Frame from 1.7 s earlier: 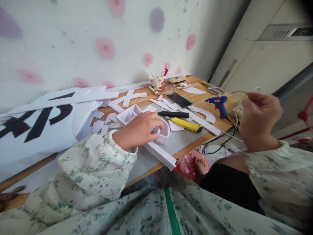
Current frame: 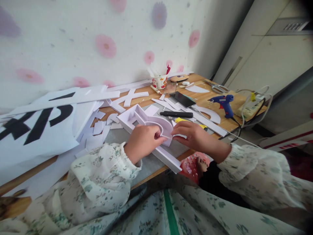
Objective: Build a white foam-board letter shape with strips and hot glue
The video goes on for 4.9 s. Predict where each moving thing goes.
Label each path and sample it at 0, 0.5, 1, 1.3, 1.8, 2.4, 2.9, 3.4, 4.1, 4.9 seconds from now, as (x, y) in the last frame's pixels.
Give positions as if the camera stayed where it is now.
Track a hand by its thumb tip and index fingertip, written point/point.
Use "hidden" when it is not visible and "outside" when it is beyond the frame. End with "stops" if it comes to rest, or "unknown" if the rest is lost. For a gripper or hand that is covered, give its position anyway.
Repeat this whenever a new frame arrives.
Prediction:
left hand: (166, 138)/(158, 140) (165, 137)/(158, 140) (165, 135)/(157, 141) (166, 135)/(158, 141) (161, 138)/(158, 139) stops
right hand: (174, 138)/(171, 138) (173, 138)/(171, 137) (173, 138)/(171, 137) (173, 137)/(171, 137) (174, 137)/(172, 138) (173, 137)/(172, 138) (167, 139)/(168, 137) (166, 137)/(167, 140) (167, 138)/(167, 141) (176, 138)/(174, 136)

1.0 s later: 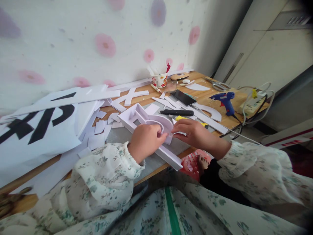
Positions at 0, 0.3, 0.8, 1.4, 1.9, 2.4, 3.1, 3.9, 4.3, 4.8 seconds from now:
left hand: (165, 134)/(157, 140) (166, 134)/(158, 139) (162, 137)/(159, 138) (162, 136)/(158, 138) (160, 136)/(158, 137) (160, 137)/(158, 137) (160, 137)/(158, 137) (160, 137)/(159, 138) (163, 136)/(158, 139) (168, 141)/(160, 140)
right hand: (173, 136)/(171, 135) (173, 135)/(171, 135) (174, 135)/(172, 136) (173, 135)/(172, 136) (167, 137)/(168, 135) (166, 135)/(167, 138) (167, 136)/(167, 139) (176, 136)/(174, 134) (172, 135)/(173, 135) (172, 134)/(174, 136)

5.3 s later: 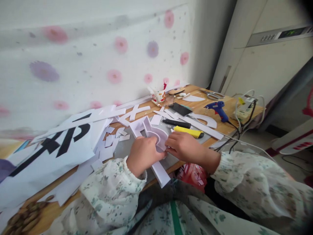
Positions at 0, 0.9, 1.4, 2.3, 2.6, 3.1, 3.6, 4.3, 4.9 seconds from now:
white foam-board letter shape: (152, 142) (137, 133) (145, 123) (141, 121) (140, 121) (140, 122) (140, 122) (141, 119) (180, 148)
left hand: (164, 152)/(155, 149) (143, 163)/(141, 158) (151, 153)/(152, 151) (148, 147)/(148, 141) (147, 148)/(147, 142) (147, 149)/(147, 144) (145, 148)/(147, 145) (143, 145)/(146, 142) (155, 178)/(154, 178)
right hand: (165, 148)/(169, 149) (165, 138)/(162, 131) (163, 139)/(156, 131) (162, 137)/(153, 126) (158, 138)/(151, 128) (156, 139)/(152, 131) (156, 139)/(151, 129) (162, 139)/(157, 127) (206, 115)/(196, 104)

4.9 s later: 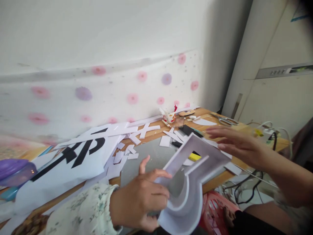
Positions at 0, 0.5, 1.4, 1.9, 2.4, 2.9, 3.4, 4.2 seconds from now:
white foam-board letter shape: (191, 180) (207, 209) (171, 163) (155, 167) (153, 163) stops
rectangular white foam piece: (165, 141) (165, 141) (165, 141) (165, 141) (165, 141) (167, 142) (169, 143) (172, 167)
left hand: (162, 212)/(161, 211) outside (147, 163)/(147, 158) (144, 162)/(143, 153) (139, 161)/(138, 152) (138, 165)/(140, 157) (148, 176)/(153, 171) (157, 171)/(158, 171)
right hand: (219, 146)/(208, 134) (203, 173)/(197, 174) (191, 156)/(186, 155) (178, 169)/(168, 165) (174, 147)/(172, 145) (162, 142)/(163, 137) (173, 138)/(174, 138) (182, 160)/(183, 164)

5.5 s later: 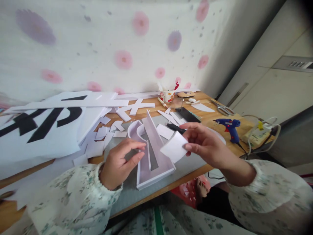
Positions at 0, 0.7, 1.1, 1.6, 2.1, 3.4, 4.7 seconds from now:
rectangular white foam piece: (175, 148) (160, 155) (155, 156) (155, 153) (163, 159) (163, 157) (157, 167)
left hand: (142, 151)/(147, 145) (149, 158)/(146, 162) (148, 159)/(138, 167) (149, 160)/(138, 170) (150, 163)/(155, 163) (152, 162)/(157, 158) (149, 164)/(148, 171)
right hand: (185, 144)/(182, 131) (164, 158)/(171, 160) (161, 158)/(168, 162) (155, 160)/(157, 158) (172, 158)/(167, 160) (169, 156)/(168, 158) (167, 162)/(171, 167)

